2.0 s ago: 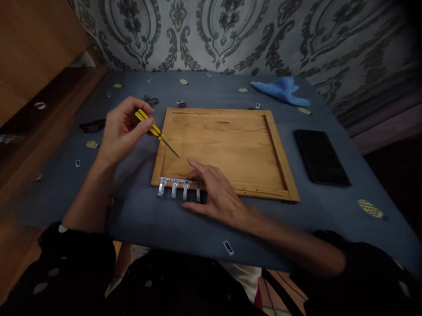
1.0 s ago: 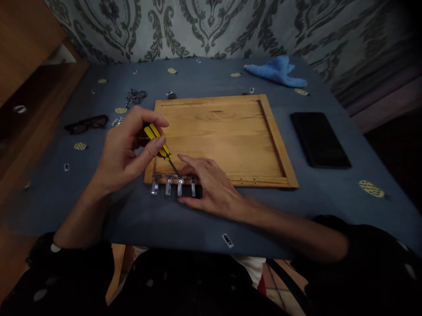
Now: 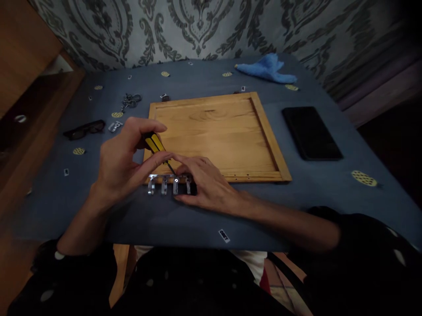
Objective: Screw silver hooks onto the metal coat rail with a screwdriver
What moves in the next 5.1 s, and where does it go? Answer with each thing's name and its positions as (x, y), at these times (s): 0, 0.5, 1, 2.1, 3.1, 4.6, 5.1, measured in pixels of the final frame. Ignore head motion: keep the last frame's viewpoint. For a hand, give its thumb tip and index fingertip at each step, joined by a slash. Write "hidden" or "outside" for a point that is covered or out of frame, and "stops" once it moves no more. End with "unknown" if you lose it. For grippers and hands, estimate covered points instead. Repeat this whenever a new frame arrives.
yellow-handled screwdriver: (161, 152) (153, 149) (166, 142) (169, 145) stops
silver hook: (115, 126) (115, 126) (115, 126) (133, 119) (193, 152) (202, 183) (203, 184)
left hand: (171, 156)/(167, 128) (155, 137)/(145, 127) (164, 136)/(162, 131) (133, 124)/(131, 120) (204, 163)/(196, 167) (202, 195)/(202, 179) (204, 195)/(200, 179)
right hand: (176, 196)/(169, 157) (177, 197)/(170, 159) (189, 164)/(186, 139) (189, 162)/(181, 155) (193, 173)/(192, 167) (202, 194)/(202, 203) (203, 194)/(204, 203)

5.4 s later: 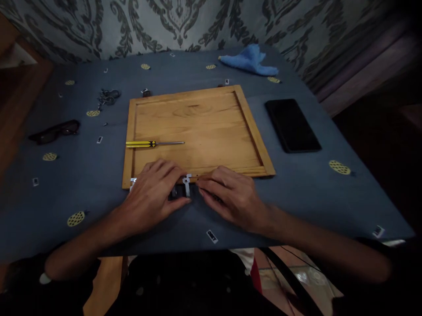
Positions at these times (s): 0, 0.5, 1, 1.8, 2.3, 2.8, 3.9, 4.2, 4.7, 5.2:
left hand: (190, 197)/(186, 178) (190, 202)/(186, 175) (193, 201)/(183, 178) (192, 199)/(183, 176) (193, 196)/(186, 178) (193, 196)/(187, 178) (193, 197)/(186, 178) (194, 197)/(186, 177) (188, 201)/(179, 176) (181, 197)/(178, 177)

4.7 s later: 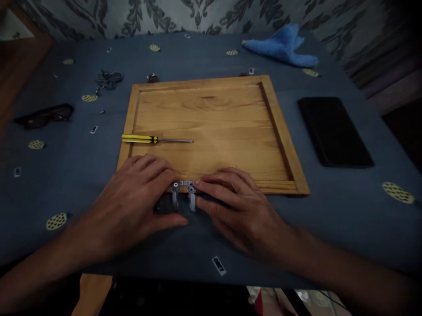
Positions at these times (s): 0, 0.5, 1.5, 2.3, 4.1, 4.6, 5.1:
small screw: (102, 111) (102, 111) (102, 111) hidden (166, 162) (191, 185) (192, 187)
left hand: (190, 218)/(181, 183) (182, 210)/(181, 184) (47, 93)/(45, 92) (111, 114)/(105, 106) (172, 165)/(167, 166) (190, 183)/(188, 185) (191, 183)/(189, 185)

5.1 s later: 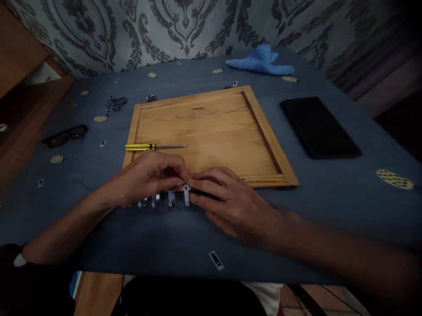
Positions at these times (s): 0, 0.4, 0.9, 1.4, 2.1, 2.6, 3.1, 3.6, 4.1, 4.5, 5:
left hand: (184, 181)/(184, 183) (185, 182)/(186, 184) (185, 182)/(187, 185) (186, 184)/(186, 184) (183, 186)/(186, 188) (181, 186)/(187, 187) (180, 182)/(188, 183) (184, 177)/(186, 179) (187, 178)/(188, 177) (190, 180)/(192, 177) (188, 184)/(185, 177)

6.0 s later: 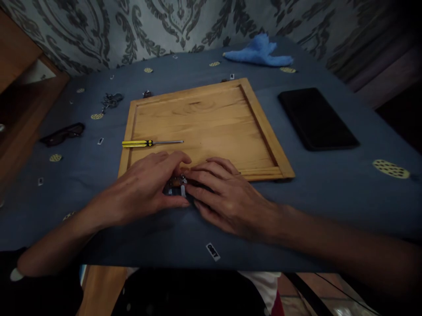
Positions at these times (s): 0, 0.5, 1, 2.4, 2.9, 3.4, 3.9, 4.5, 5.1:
yellow-handled screwdriver: (151, 143) (151, 143) (151, 143) (151, 143) (151, 143) (150, 143) (126, 133) (145, 156) (150, 155)
left hand: (186, 198)/(189, 164) (186, 199)/(183, 177) (188, 200)/(181, 178) (188, 200)/(179, 180) (189, 198)/(178, 176) (145, 148)/(143, 145) (138, 127)/(118, 117) (155, 155)/(146, 143) (172, 160)/(153, 123)

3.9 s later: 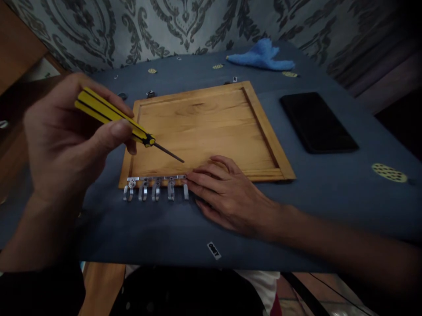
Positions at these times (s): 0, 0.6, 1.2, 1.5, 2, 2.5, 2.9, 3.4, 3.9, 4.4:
yellow-handled screwdriver: (135, 131) (152, 154) (157, 153) (178, 144) (174, 148) (172, 145) (161, 141) (168, 144) stops
left hand: (148, 126)/(127, 116) (162, 153)/(153, 142) (177, 159)/(161, 122) (188, 159)/(190, 112) (183, 156)/(196, 99) (181, 157)/(186, 96) (171, 153)/(167, 84) (176, 155)/(177, 93) (174, 154)/(179, 90) (179, 159)/(186, 89)

